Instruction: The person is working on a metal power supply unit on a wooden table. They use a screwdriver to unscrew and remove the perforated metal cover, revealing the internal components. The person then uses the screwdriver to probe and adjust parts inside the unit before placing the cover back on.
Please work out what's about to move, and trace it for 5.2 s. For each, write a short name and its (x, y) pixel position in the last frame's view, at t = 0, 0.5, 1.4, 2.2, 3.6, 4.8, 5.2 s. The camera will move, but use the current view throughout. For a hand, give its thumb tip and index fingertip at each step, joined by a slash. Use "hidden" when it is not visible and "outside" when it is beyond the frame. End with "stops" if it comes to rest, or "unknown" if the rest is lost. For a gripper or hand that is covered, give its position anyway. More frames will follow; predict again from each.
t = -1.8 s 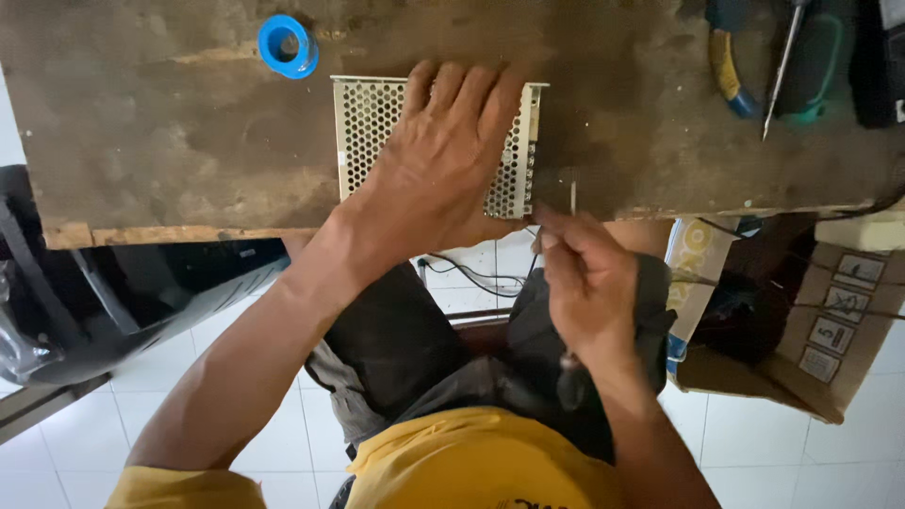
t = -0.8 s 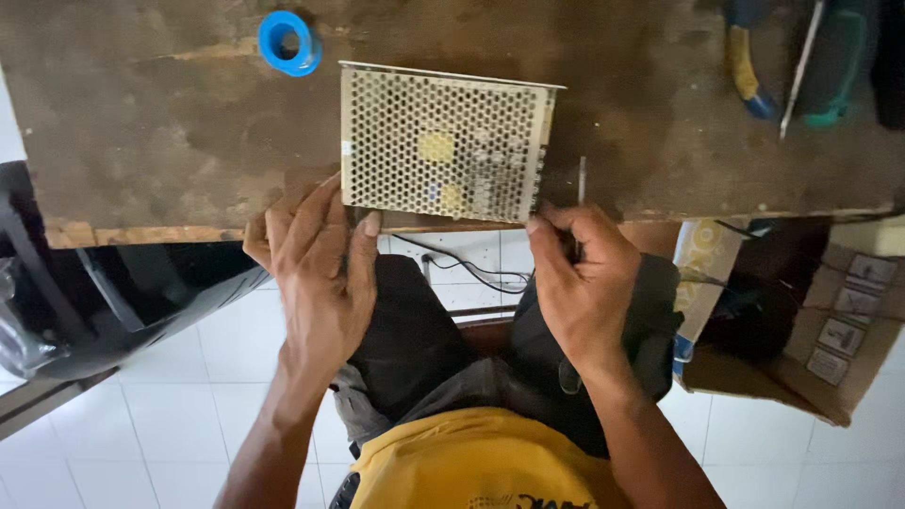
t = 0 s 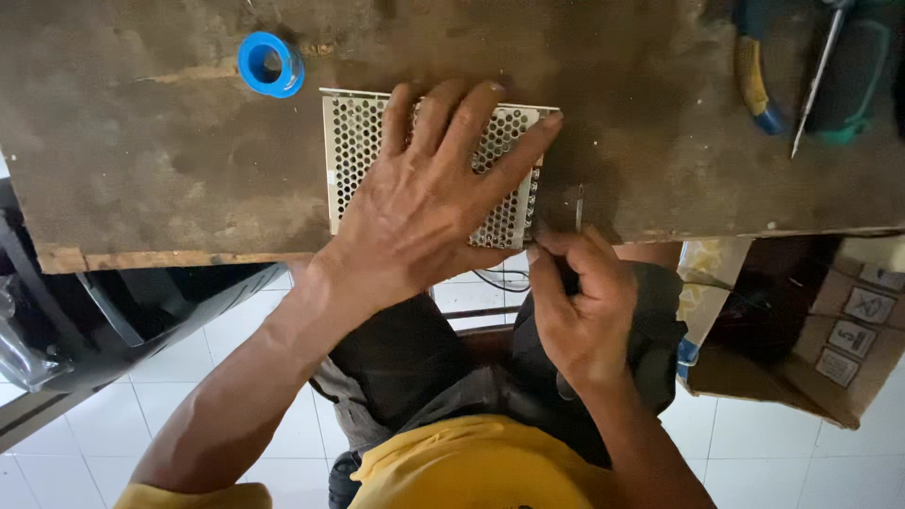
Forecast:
perforated metal power supply unit: (436, 170) (434, 171) (433, 172) (436, 168) (455, 170) (451, 166) (449, 156)
long screwdriver with black, white and orange handle: (574, 294) (575, 295) (676, 405) (774, 358) (752, 343) (533, 331) (534, 314)
left hand: (510, 256)/(552, 119) (528, 240)/(554, 116) (544, 247)/(545, 111) (537, 245)/(544, 105) (542, 236)/(545, 146) (402, 244)/(370, 263) (557, 250)/(505, 65)
right hand: (537, 247)/(535, 247) (535, 241)/(538, 252) (682, 310)/(655, 257) (588, 273)/(607, 270) (636, 249)/(632, 242) (537, 214)/(560, 208) (558, 212)/(564, 194)

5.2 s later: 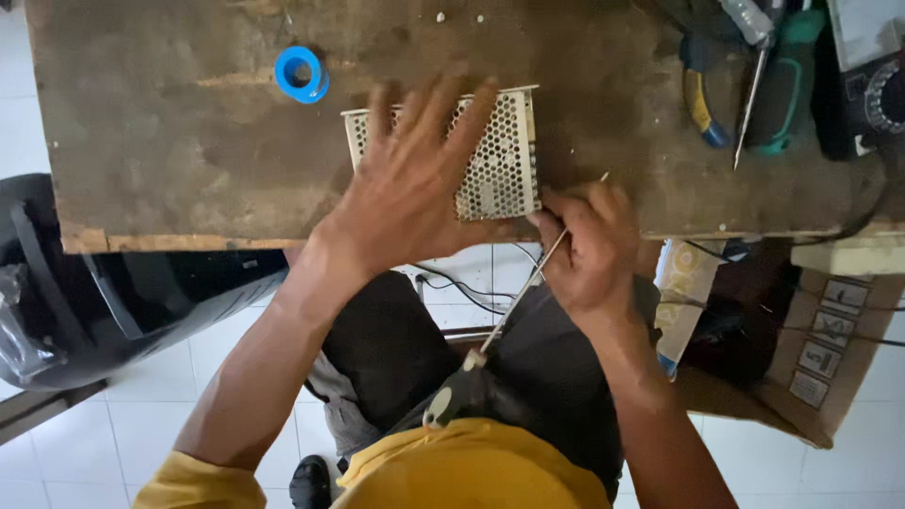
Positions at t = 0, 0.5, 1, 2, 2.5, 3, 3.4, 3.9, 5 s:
perforated metal power supply unit: (445, 157) (445, 162) (448, 158) (461, 133) (451, 78) (452, 74) (438, 71) (437, 47) (480, 179)
long screwdriver with black, white and orange handle: (516, 301) (519, 293) (511, 299) (549, 250) (520, 193) (482, 188) (479, 181) (488, 152) (496, 286)
left hand: (536, 238)/(493, 81) (529, 233)/(506, 78) (532, 237)/(506, 86) (381, 192)/(367, 105) (406, 113)/(398, 28) (401, 117)/(425, 45) (360, 118)/(377, 67) (367, 83)/(363, 24) (434, 239)/(452, 212)
right hand: (537, 210)/(543, 196) (541, 206)/(544, 194) (535, 208)/(545, 191) (563, 125)/(585, 134) (505, 104)/(569, 4) (490, 99)/(488, 3) (496, 91)/outside (514, 55)/outside (527, 230)/(554, 201)

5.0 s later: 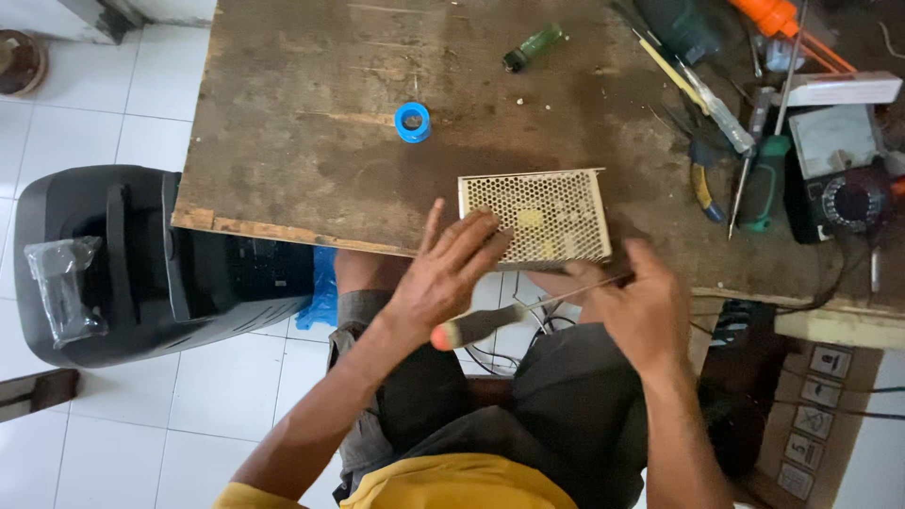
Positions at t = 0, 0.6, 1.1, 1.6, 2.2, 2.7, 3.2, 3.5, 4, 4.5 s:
perforated metal power supply unit: (533, 219) (510, 196) (485, 178) (451, 164) (447, 164) (450, 166) (443, 165) stops
long screwdriver with black, white and orange handle: (540, 304) (515, 230) (461, 313) (608, 362) (598, 434) (551, 405) (579, 335) (588, 328) (591, 326) (581, 347)
small metal screw: (519, 100) (519, 100) (519, 100) (519, 100) (519, 100) (519, 100) hidden hidden hidden (526, 206)
left hand: (490, 261)/(513, 237) (446, 205)/(490, 178) (539, 219)/(460, 127) (457, 219)/(455, 121) (442, 171)/(427, 106) (436, 179)/(419, 114) (485, 98)/(500, 87) (509, 101)/(506, 82) (559, 139)/(515, 155) (520, 202)/(522, 217)
right hand: (574, 257)/(594, 241) (557, 188)/(567, 199) (505, 243)/(493, 235) (662, 278)/(657, 250) (640, 385)/(627, 364) (552, 426)/(554, 409) (585, 380)/(583, 343) (593, 365)/(590, 338) (593, 365)/(598, 340) (591, 385)/(595, 363)

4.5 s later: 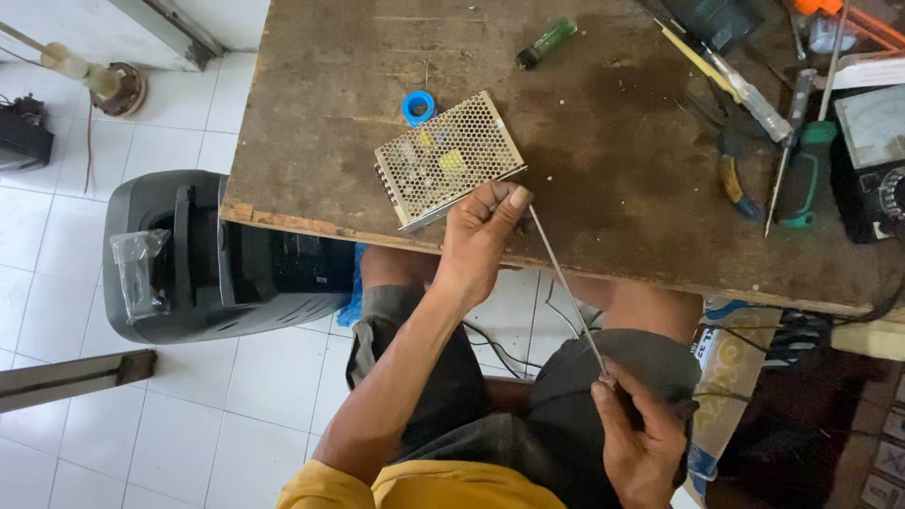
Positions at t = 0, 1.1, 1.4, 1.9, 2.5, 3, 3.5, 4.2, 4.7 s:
long screwdriver with black, white and orange handle: (594, 349) (527, 359) (516, 355) (514, 351) (512, 352) (512, 350) (527, 343) (513, 343) (516, 347)
small metal screw: (526, 199) (447, 224) (440, 221) (438, 220) (438, 220) hidden hidden hidden hidden
left hand: (521, 195)/(525, 211) (468, 254)/(473, 264) (460, 248)/(460, 263) (457, 244)/(460, 253) (426, 245)/(398, 215) (440, 212)/(445, 148) (430, 215)/(444, 150) (428, 219)/(444, 150) (444, 210)/(443, 152)
right hand: (602, 389)/(609, 368) (537, 396)/(547, 378) (525, 393)/(534, 374) (524, 393)/(534, 371) (520, 391)/(531, 372) (522, 385)/(527, 367) (540, 377)/(548, 378) (534, 373)/(525, 373) (517, 386)/(537, 381)

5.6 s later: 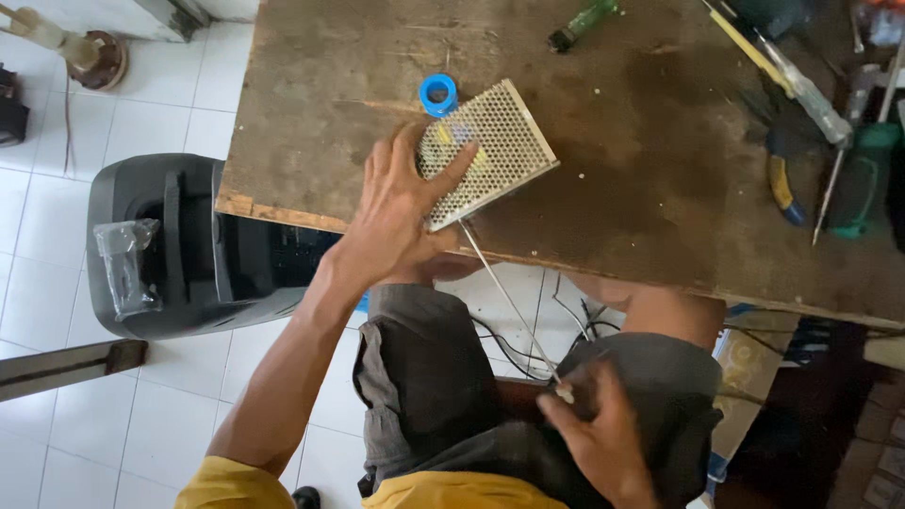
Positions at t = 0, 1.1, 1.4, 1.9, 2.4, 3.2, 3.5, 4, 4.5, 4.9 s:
perforated metal power supply unit: (478, 156) (496, 144) stops
long screwdriver with black, white and orange handle: (544, 358) (587, 340) (576, 340) (570, 318) (576, 317) (569, 315) (603, 320) (577, 311) (582, 335) (576, 352)
small metal screw: hidden hidden hidden hidden hidden hidden hidden (429, 186) (452, 239) (469, 278)
left hand: (455, 221)/(473, 144) (472, 216)/(486, 129) (474, 216)/(479, 130) (488, 222)/(494, 154) (483, 216)/(476, 220) (486, 215)/(480, 214) (419, 182)/(425, 166) (419, 190)/(431, 177) (462, 243)/(467, 229) (464, 280)/(469, 274)
right hand: (546, 397)/(567, 390) (590, 365)/(626, 361) (587, 368)/(597, 369) (572, 326)/(585, 340) (567, 310)/(582, 317) (564, 317)/(568, 316) (600, 328)/(596, 325) (582, 328)/(571, 314) (581, 347)/(581, 331) (567, 355)/(565, 349)

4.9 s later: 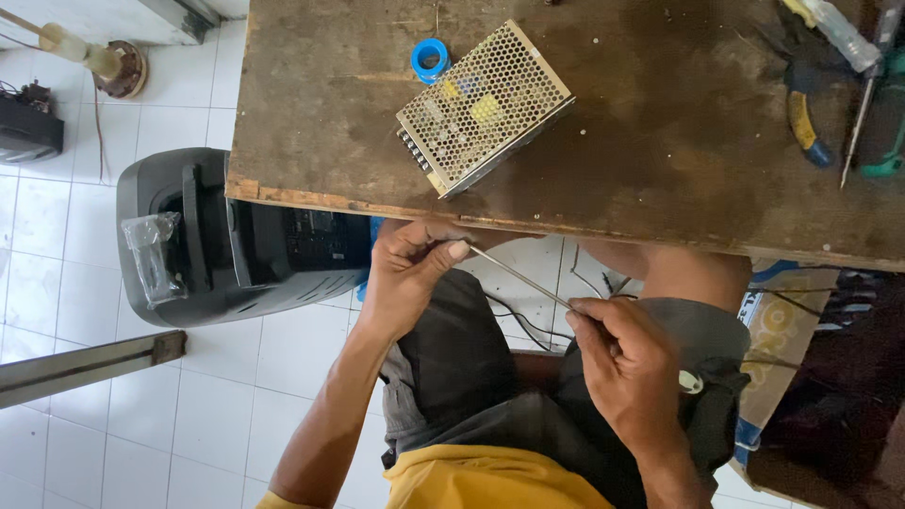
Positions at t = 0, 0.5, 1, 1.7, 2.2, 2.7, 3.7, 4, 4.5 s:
long screwdriver with black, white and orange handle: (583, 314) (593, 315) (607, 313) (583, 297) (557, 288) (560, 287) (581, 277) (571, 285) (578, 285)
small metal screw: (468, 243) (479, 245) (497, 218) (518, 183) (478, 178) stops
left hand: (463, 245)/(469, 239) (475, 239)/(476, 238) (486, 244)/(485, 249) (545, 246)/(541, 234) (488, 201)/(461, 92) (466, 187)/(479, 102) (470, 184)/(480, 103) (472, 182)/(482, 104) (484, 176)/(481, 108)
right hand: (573, 317)/(571, 311) (581, 315)/(580, 314) (590, 310)/(584, 309) (582, 301)/(578, 295) (549, 284)/(548, 279) (552, 278)/(547, 276) (556, 261)/(569, 270) (551, 261)/(550, 273) (539, 247)/(548, 261)

